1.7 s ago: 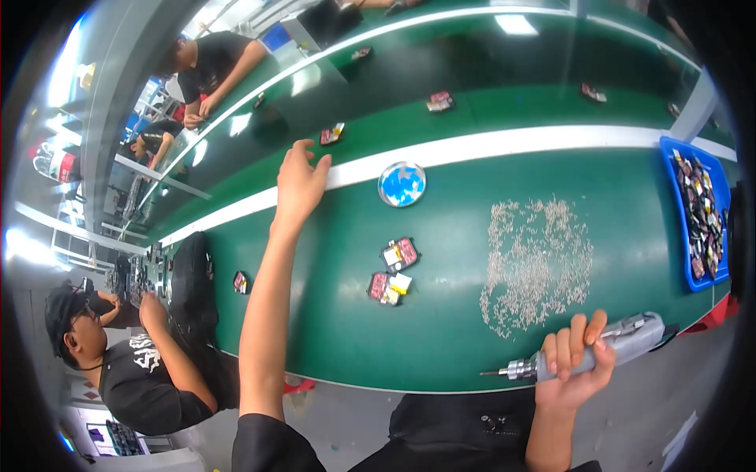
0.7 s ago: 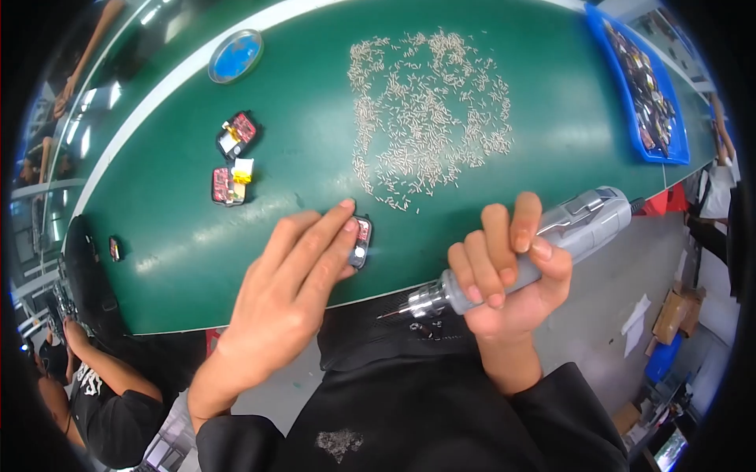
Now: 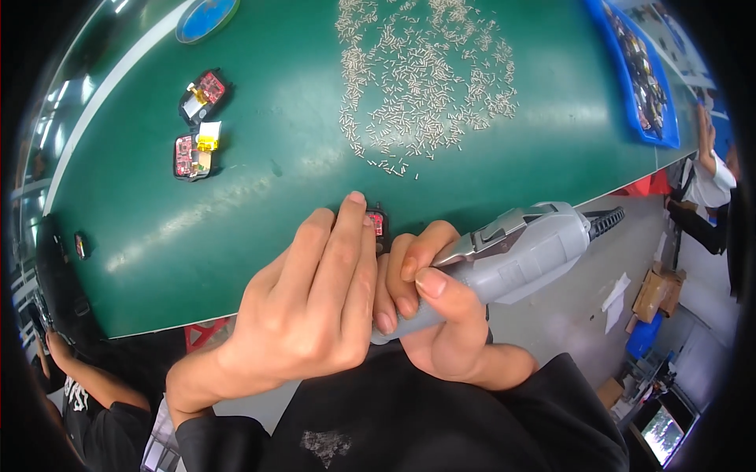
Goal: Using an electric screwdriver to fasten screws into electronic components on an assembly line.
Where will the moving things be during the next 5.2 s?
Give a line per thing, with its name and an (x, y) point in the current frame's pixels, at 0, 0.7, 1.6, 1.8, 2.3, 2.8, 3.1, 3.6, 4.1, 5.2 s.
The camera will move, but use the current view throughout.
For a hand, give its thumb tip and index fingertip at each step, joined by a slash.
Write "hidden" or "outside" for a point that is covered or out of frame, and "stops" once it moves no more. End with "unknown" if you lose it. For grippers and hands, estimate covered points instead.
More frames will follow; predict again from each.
grey electric screwdriver: (472, 274) (537, 201) (578, 180) (611, 191) (576, 183) (580, 182) (582, 187) (579, 223) (574, 253) (590, 244)
black watch case with red circuit board: (373, 227) (368, 243) (362, 246) (143, 241) (84, 234) stops
tiny silver screw: hidden hidden hidden hidden hidden hidden (321, 81) (360, 241) (370, 286) (403, 268)
left hand: (347, 261)/(347, 224) (326, 269)/(347, 228) (321, 279)/(328, 236) (162, 258)/(128, 228) (309, 47)/(317, 26) (309, 35)/(321, 18) (299, 96)/(310, 78) (341, 246)/(341, 238) (363, 285)/(377, 279) (388, 264)/(386, 268)
right hand: (427, 275)/(417, 266) (655, 156)/(614, 159) (634, 194)/(586, 194) (644, 175)/(625, 174) (586, 169)/(574, 174) (586, 171)/(571, 179) (589, 172)/(573, 180) (639, 189)/(626, 188) (676, 238)/(655, 212) (675, 244)/(657, 219)

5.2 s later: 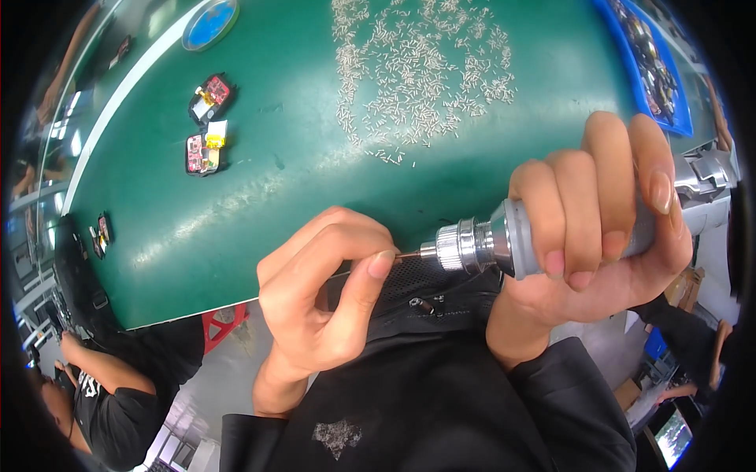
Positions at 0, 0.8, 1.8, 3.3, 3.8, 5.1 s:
grey electric screwdriver: (579, 224) (582, 221) (577, 208) (542, 205) (483, 273) (505, 165)
black watch case with red circuit board: hidden hidden hidden (337, 211) (360, 211) (370, 223)
tiny silver screw: (396, 255) (388, 253) (395, 248) (380, 280) hidden (363, 203)
left hand: (381, 251)/(378, 255) (379, 253)/(391, 257) (396, 249)/(394, 224) (335, 247)/(334, 189) (336, 237)/(338, 199) (334, 243)/(346, 208)
right hand: (676, 221)/(653, 194) (680, 208)/(660, 171) (660, 177)/(639, 166) (561, 180)/(544, 189) (467, 257)/(449, 262) (613, 93)/(570, 121)

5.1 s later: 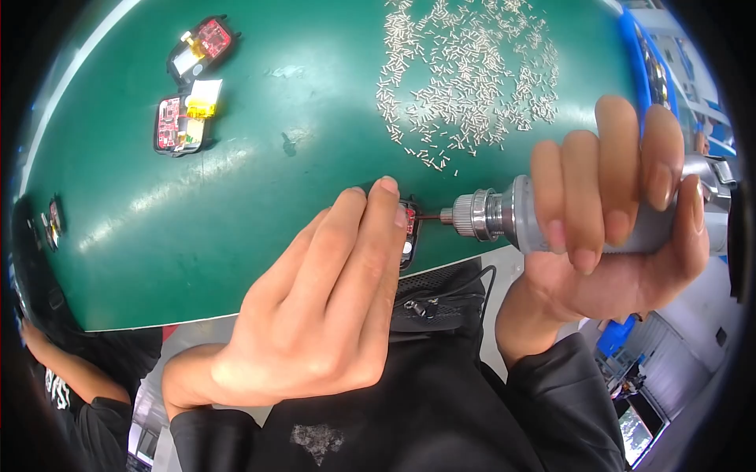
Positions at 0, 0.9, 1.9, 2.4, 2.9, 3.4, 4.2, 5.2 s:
grey electric screwdriver: (591, 212) (644, 220) (615, 200) (598, 214) (613, 284) (603, 288) (581, 213) (583, 225)
black watch case with red circuit board: (403, 234) (135, 222) (68, 167) stops
tiny silver screw: hidden hidden hidden (321, 190) (401, 315) (397, 302) (424, 248) (418, 273)
left hand: (346, 249)/(377, 213) (156, 246)/(119, 202) outside (297, 199)/(309, 185) (384, 308)/(394, 295) (388, 295)/(392, 296) (71, 92)/(77, 75) (320, 260)/(351, 199)
right hand: (698, 194)/(664, 200) (677, 214)/(660, 215) (623, 193)/(606, 203) (627, 187)/(620, 195) (695, 285)/(683, 260) (681, 305)/(679, 276) (617, 190)/(603, 195) (615, 202)/(600, 206)

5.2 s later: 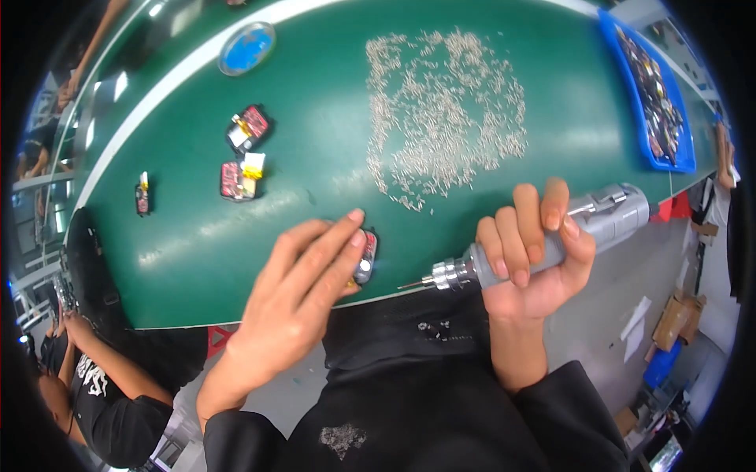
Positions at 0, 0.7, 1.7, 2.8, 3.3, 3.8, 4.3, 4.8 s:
grey electric screwdriver: (543, 244) (465, 304) (506, 233) (594, 241) (568, 224) (576, 226) (563, 229) (574, 231)
black watch case with red circuit board: (360, 257) (379, 258) (386, 260) (197, 245) (104, 250) stops
tiny silver screw: (400, 288) hidden (376, 245) hidden hidden hidden hidden hidden
left hand: (341, 283)/(357, 237) (341, 285)/(360, 246) (352, 282)/(365, 249) (198, 272)/(182, 243) (349, 115)/(360, 92) (354, 106)/(368, 90) (374, 114)/(371, 94) (397, 253)/(387, 237)
right hand: (576, 218)/(557, 225) (419, 306)/(415, 294) (605, 187)/(548, 196) (620, 231)/(593, 235) (584, 199)/(566, 210) (582, 212)/(567, 220) (584, 203)/(573, 212) (612, 212)/(591, 205)

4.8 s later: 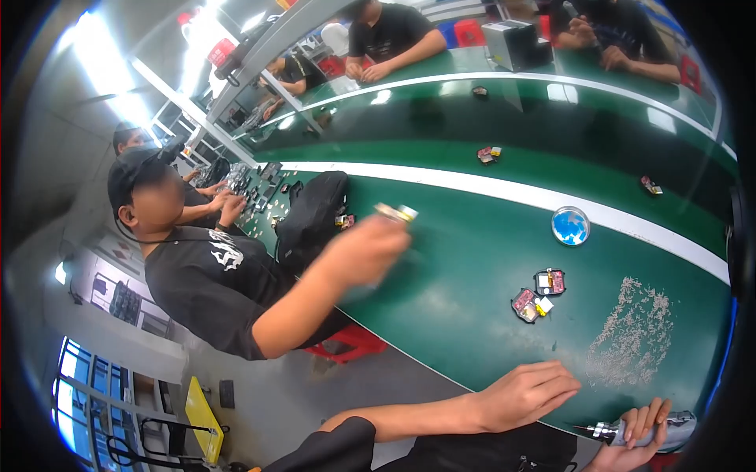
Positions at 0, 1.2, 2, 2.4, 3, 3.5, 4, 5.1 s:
grey electric screwdriver: (644, 431) (633, 442) (628, 429) (630, 431) (593, 442) (585, 442) (627, 431) outside
black watch case with red circuit board: (488, 155) hidden (440, 152) (504, 212) (551, 399) (559, 397) (558, 405) (563, 383)
tiny silver screw: hidden (558, 425) (552, 419) (559, 419) hidden hidden hidden (575, 460)
left hand: (569, 395)/(574, 384) (561, 416)/(552, 421) (449, 156)/(445, 142) (510, 230)/(519, 203) (539, 403)/(565, 385) (533, 410)/(559, 387) (532, 416)/(556, 396) (540, 393)/(570, 372)
right hand: (667, 425)/(660, 418) (664, 442)/(658, 438) (648, 422)/(638, 425) (646, 424)/(637, 426) (590, 440)/(581, 440) (561, 431)/(560, 426) (654, 427)/(640, 429) unknown

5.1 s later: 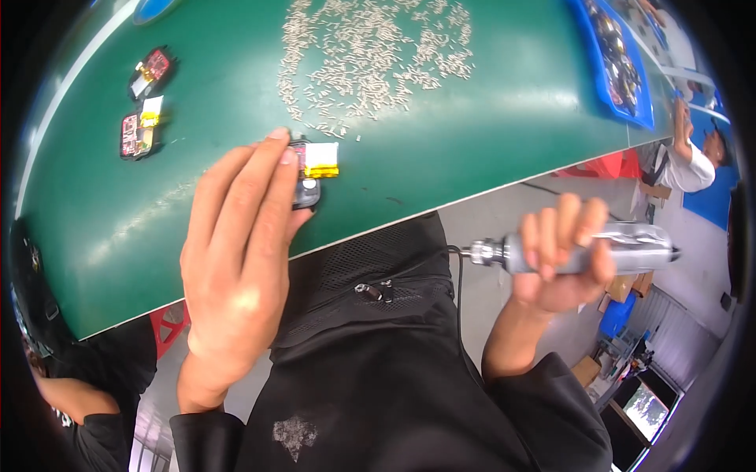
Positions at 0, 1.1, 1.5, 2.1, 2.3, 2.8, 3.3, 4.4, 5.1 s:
grey electric screwdriver: (573, 251) (561, 231) (544, 224) (540, 240) (532, 238) (554, 246) (550, 226) (532, 225) (499, 138)
black watch case with red circuit board: (299, 175) (300, 158) (288, 161) (288, 161) (288, 161) (288, 161) (288, 161) (333, 181) (329, 186)
tiny silver screw: (449, 250) (402, 239) (357, 260) (333, 287) (333, 285) (372, 276) (366, 263) hidden (317, 164)
left hand: (284, 215)/(287, 154) (288, 202)/(293, 135) (351, 273)/(334, 237) (334, 291)/(331, 271) (342, 289)/(333, 271) (366, 272)/(354, 267) (297, 218)/(273, 175) (292, 219)/(306, 167) (292, 225)/(308, 170)
right hand: (607, 243)/(586, 239) (635, 226)/(627, 218) (645, 210)/(634, 196) (653, 229)/(640, 209) (646, 225)/(632, 207) (652, 246)/(630, 235) (645, 213)/(622, 208) (620, 208)/(576, 212) (642, 82)/(577, 60)

